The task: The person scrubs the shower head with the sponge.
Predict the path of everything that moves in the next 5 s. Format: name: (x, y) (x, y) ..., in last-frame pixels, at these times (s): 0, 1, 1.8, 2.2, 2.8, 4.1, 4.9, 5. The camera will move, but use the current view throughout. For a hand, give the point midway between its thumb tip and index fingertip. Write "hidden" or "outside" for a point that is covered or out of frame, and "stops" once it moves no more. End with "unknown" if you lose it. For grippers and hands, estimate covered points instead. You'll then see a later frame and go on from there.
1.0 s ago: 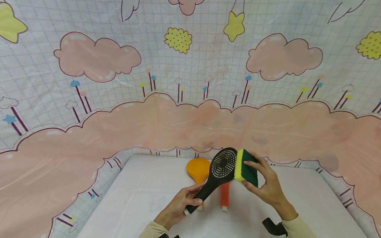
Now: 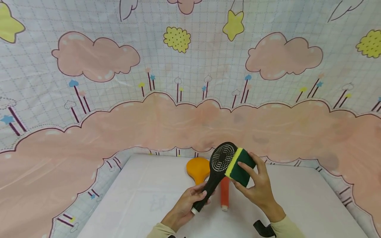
green and yellow sponge: (240, 167) (232, 174) (225, 184) (226, 183) (232, 176) (238, 171) (240, 166) (240, 166)
right hand: (233, 172) (223, 180) (216, 190) (217, 190) (222, 182) (228, 177) (230, 172) (230, 171)

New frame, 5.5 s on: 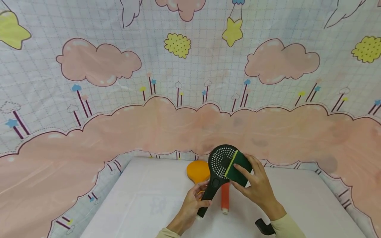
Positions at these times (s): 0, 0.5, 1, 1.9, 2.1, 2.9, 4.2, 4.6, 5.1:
black shower head: (216, 178) (217, 178) (217, 178) (217, 179) (217, 179) (219, 182) (217, 187) stops
green and yellow sponge: (239, 168) (238, 170) (236, 172) (235, 171) (235, 170) (234, 167) (230, 170) (229, 171) (232, 167)
left hand: (207, 191) (208, 191) (207, 191) (208, 192) (208, 192) (209, 195) (208, 199) stops
right hand: (229, 173) (228, 176) (227, 178) (226, 176) (225, 176) (225, 172) (219, 175) (218, 175) (221, 172)

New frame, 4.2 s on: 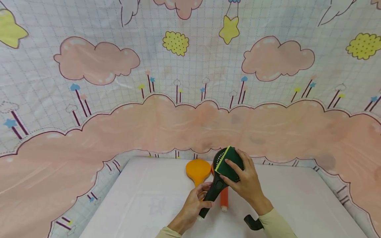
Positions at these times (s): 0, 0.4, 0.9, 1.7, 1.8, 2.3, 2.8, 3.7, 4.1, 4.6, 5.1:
black shower head: (218, 181) (219, 181) (221, 181) (218, 186) (218, 185) (221, 182) (218, 181) (216, 175) (215, 175) (213, 172) (213, 170)
green and yellow sponge: (230, 164) (229, 165) (232, 161) (225, 166) (226, 165) (234, 161) (229, 166) (234, 168) (233, 170) (228, 173) (224, 179)
left hand: (209, 193) (210, 193) (211, 194) (211, 195) (211, 195) (211, 195) (211, 191) (209, 187) (208, 185) (207, 179) (206, 179)
right hand: (220, 169) (219, 170) (222, 166) (215, 171) (217, 170) (224, 165) (219, 171) (224, 173) (224, 174) (218, 178) (214, 185)

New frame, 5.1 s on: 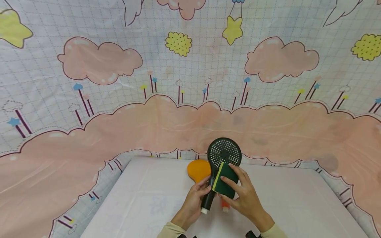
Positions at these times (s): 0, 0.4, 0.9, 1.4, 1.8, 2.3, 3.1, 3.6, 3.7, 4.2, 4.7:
green and yellow sponge: (226, 180) (224, 184) (221, 188) (224, 183) (222, 186) (219, 191) stops
right hand: (216, 186) (214, 191) (211, 196) (214, 190) (212, 193) (209, 199) (211, 195) (210, 198) (210, 199) (210, 201) (211, 198)

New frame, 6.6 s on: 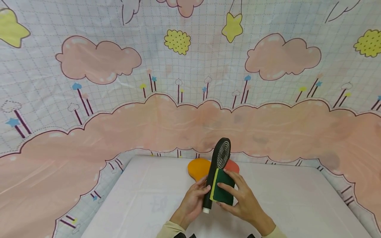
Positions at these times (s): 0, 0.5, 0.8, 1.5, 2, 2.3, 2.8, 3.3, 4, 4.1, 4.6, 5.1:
black shower head: (214, 171) (212, 170) (213, 171) (214, 170) (214, 170) (214, 170) (215, 174) (218, 175) (232, 175) (234, 176) (243, 178) (250, 179)
green and yellow sponge: (223, 187) (221, 191) (219, 193) (221, 188) (221, 190) (221, 188) (226, 183) (238, 181) (261, 187) (264, 187) (275, 193) (282, 197)
left hand: (207, 178) (207, 176) (206, 176) (207, 179) (206, 178) (206, 180) (208, 181) (210, 181) (227, 184) (230, 184) (240, 185) (248, 186)
right hand: (212, 194) (210, 200) (209, 202) (211, 197) (211, 199) (211, 196) (216, 191) (229, 188) (251, 192) (254, 193) (262, 197) (269, 201)

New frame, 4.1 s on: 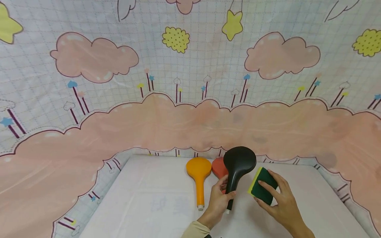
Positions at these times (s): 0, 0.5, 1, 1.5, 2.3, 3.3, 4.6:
black shower head: (235, 175) (243, 177) (250, 177) (253, 182) (252, 183) (250, 179) (250, 179)
green and yellow sponge: (263, 186) (274, 192) (280, 195) (285, 199) (285, 200) (280, 197) (258, 189)
left hand: (229, 183) (239, 184) (247, 185) (250, 189) (249, 190) (246, 187) (221, 186)
right hand: (253, 191) (261, 195) (268, 199) (274, 204) (273, 205) (268, 201) (249, 194)

